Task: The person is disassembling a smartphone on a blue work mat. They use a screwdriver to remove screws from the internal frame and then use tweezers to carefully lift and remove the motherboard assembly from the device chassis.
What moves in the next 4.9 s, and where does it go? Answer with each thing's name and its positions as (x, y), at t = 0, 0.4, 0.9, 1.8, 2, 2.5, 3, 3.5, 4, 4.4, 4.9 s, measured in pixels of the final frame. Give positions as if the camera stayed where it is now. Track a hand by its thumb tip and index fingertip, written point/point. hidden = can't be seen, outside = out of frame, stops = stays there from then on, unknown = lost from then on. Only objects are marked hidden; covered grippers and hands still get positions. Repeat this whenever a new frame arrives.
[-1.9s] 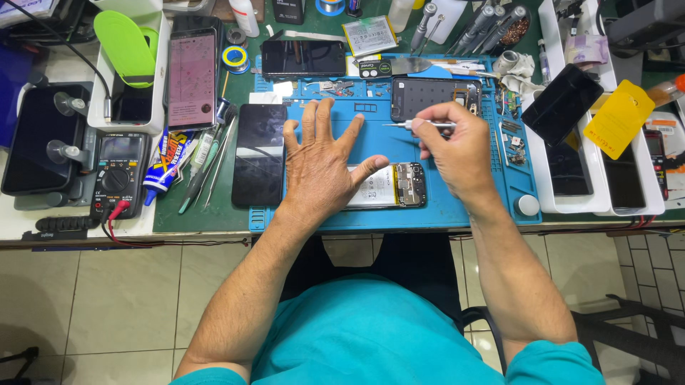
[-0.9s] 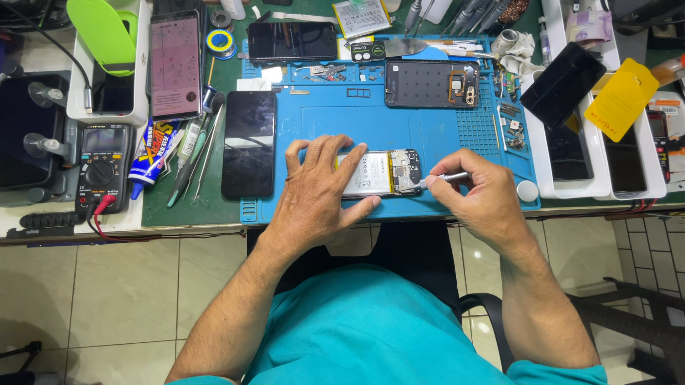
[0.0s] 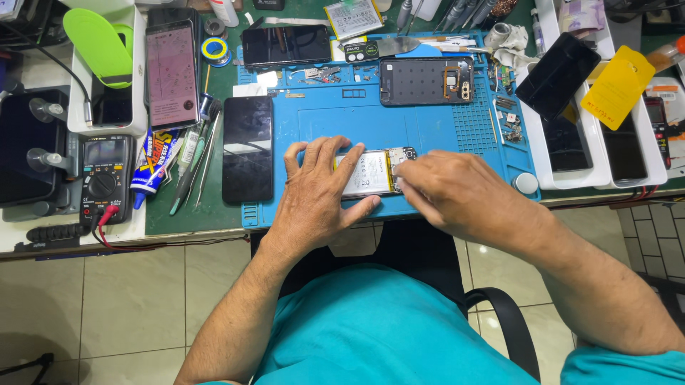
silver precision screwdriver: (409, 179) (413, 181) (416, 120) (417, 114) (441, 129) (451, 153) (448, 156) (432, 152) stops
left hand: (371, 199)/(360, 149) (377, 201)/(360, 147) (377, 186)/(345, 138) (374, 146)/(342, 113) (369, 147)/(336, 113) (387, 196)/(368, 146) (378, 193)/(365, 148) stops
right hand: (401, 185)/(404, 186) (408, 194)/(406, 178) (408, 120)/(406, 114) (410, 114)/(409, 107) (434, 128)/(435, 119) (445, 150)/(450, 145) (436, 150)/(444, 148) (420, 138)/(428, 147) (407, 145)/(414, 154) (406, 151)/(417, 153) (411, 160)/(419, 148)

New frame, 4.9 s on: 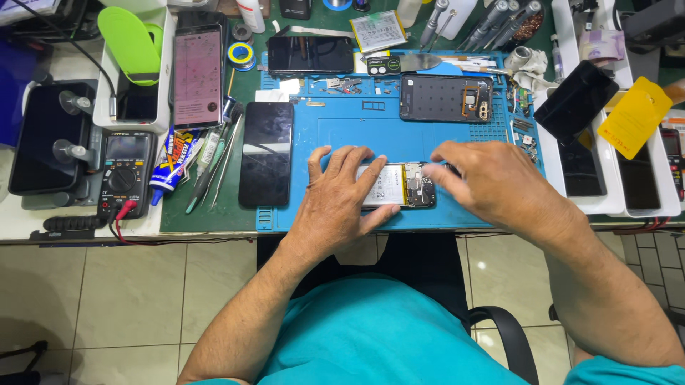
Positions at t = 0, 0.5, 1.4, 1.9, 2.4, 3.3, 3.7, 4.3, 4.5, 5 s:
silver precision screwdriver: (444, 167) (455, 155) (406, 120) (424, 122) (474, 165) (463, 170) (442, 172) (445, 168) (452, 169) (426, 126)
left hand: (395, 208)/(381, 159) (398, 210)/(381, 160) (403, 166)/(365, 124) (390, 156)/(354, 120) (389, 161)/(355, 124) (399, 191)/(377, 152) (399, 192)/(376, 151) (399, 192)/(372, 152) (400, 192)/(374, 151) (391, 176)/(347, 139)
right hand: (429, 175)/(437, 164) (445, 162)/(440, 154) (393, 115)/(396, 108) (414, 119)/(415, 114) (463, 163)/(467, 159) (447, 161)/(449, 167) (443, 179)/(423, 150) (430, 168)/(438, 154) (436, 177)/(440, 150) (411, 127)/(412, 119)

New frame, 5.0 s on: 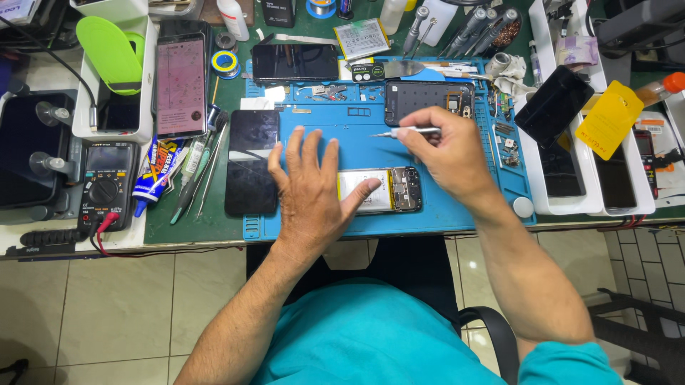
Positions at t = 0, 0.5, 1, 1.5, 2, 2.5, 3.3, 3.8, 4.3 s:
silver precision screwdriver: (411, 132) (390, 126) (392, 125) (394, 125) (444, 155) (447, 192) (456, 197) (430, 205) (439, 198)
left hand: (378, 181)/(334, 146) (384, 172)/(353, 130) (377, 163)/(341, 121) (378, 160)/(349, 124) (350, 168)/(347, 167) (376, 208)/(369, 165) (377, 211)/(368, 166) (375, 211)/(367, 167) (380, 213)/(368, 164)
right hand: (397, 132)/(398, 125) (377, 121)/(378, 122) (382, 120)/(384, 121) (382, 127)/(385, 119) (433, 161)/(437, 145) (433, 199)/(438, 186) (444, 196)/(449, 191) (425, 210)/(421, 201) (426, 211)/(429, 187)

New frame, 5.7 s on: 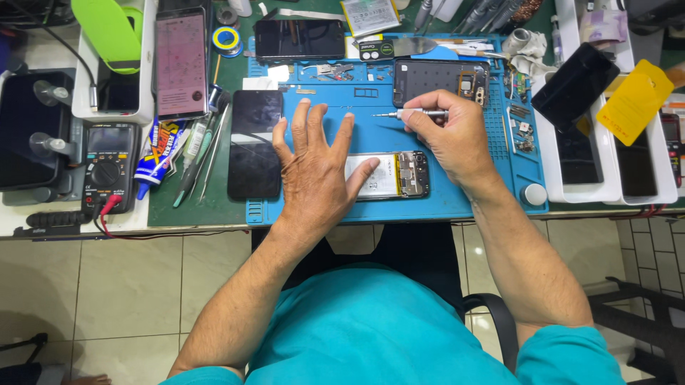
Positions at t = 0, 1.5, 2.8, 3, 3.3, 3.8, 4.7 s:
silver precision screwdriver: (414, 113) (471, 187) (463, 177) (445, 178) (430, 178) (435, 173) (409, 113)
left hand: (377, 159)/(349, 120) (373, 143)/(368, 138) (382, 156)/(373, 147) (395, 176)/(387, 159) (393, 184)/(387, 161) (398, 186)/(386, 161) (360, 140)/(342, 111)
right hand: (400, 111)/(404, 104) (461, 185)/(465, 175) (448, 176)/(454, 171) (437, 174)/(445, 180) (419, 183)/(419, 172) (425, 191)/(421, 157) (401, 111)/(400, 109)

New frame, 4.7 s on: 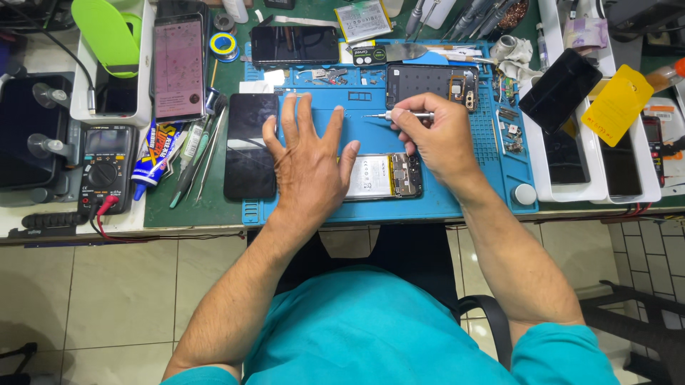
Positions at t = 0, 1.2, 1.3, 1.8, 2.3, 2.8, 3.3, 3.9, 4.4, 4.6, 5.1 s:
silver precision screwdriver: (402, 114) (402, 108) (402, 108) (405, 107) (409, 106) (421, 105) (483, 155) (491, 169) (490, 166) (484, 166) (473, 160)
left hand: (355, 140)/(337, 112) (373, 144)/(344, 108) (378, 149)/(351, 113) (373, 145)/(346, 113) (368, 141)/(339, 111) (353, 131)/(322, 97) (377, 193)/(360, 163) (371, 196)/(370, 140) stops
right hand: (394, 112)/(393, 110) (397, 102)/(395, 105) (397, 101)/(395, 104) (400, 99)/(397, 104) (405, 98)/(402, 102) (417, 95)/(413, 100) (483, 151)/(484, 140) (489, 169)/(497, 160) (489, 169)/(500, 163) (481, 170)/(489, 161) (465, 161)/(468, 139)

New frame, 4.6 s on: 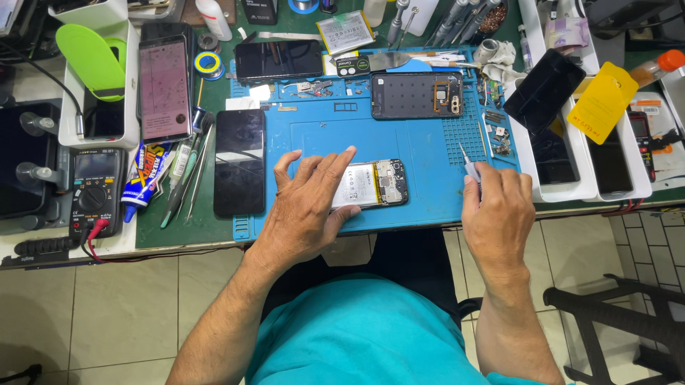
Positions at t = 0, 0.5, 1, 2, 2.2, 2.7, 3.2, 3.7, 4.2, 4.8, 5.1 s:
silver precision screwdriver: (472, 171) (459, 167) (439, 148) (411, 146) (411, 151) (412, 153) (414, 153) (430, 139) (375, 122) (363, 121) (364, 121)
left hand: (357, 209)/(352, 149) (355, 208)/(351, 152) (358, 207)/(354, 156) (357, 209)/(356, 160) (356, 208)/(355, 161) (356, 208)/(355, 161) (356, 208)/(355, 163) (357, 208)/(354, 164) (328, 161)/(300, 138) (310, 155)/(313, 123) (329, 147)/(321, 122)
right hand: (469, 175)/(477, 165) (451, 168)/(453, 146) (429, 148)/(446, 118) (398, 142)/(411, 148) (398, 154)/(403, 145) (411, 155)/(401, 140) (412, 160)/(403, 139) (418, 142)/(422, 136) (370, 119)/(370, 119) (359, 113)/(359, 118) (360, 113)/(359, 119)

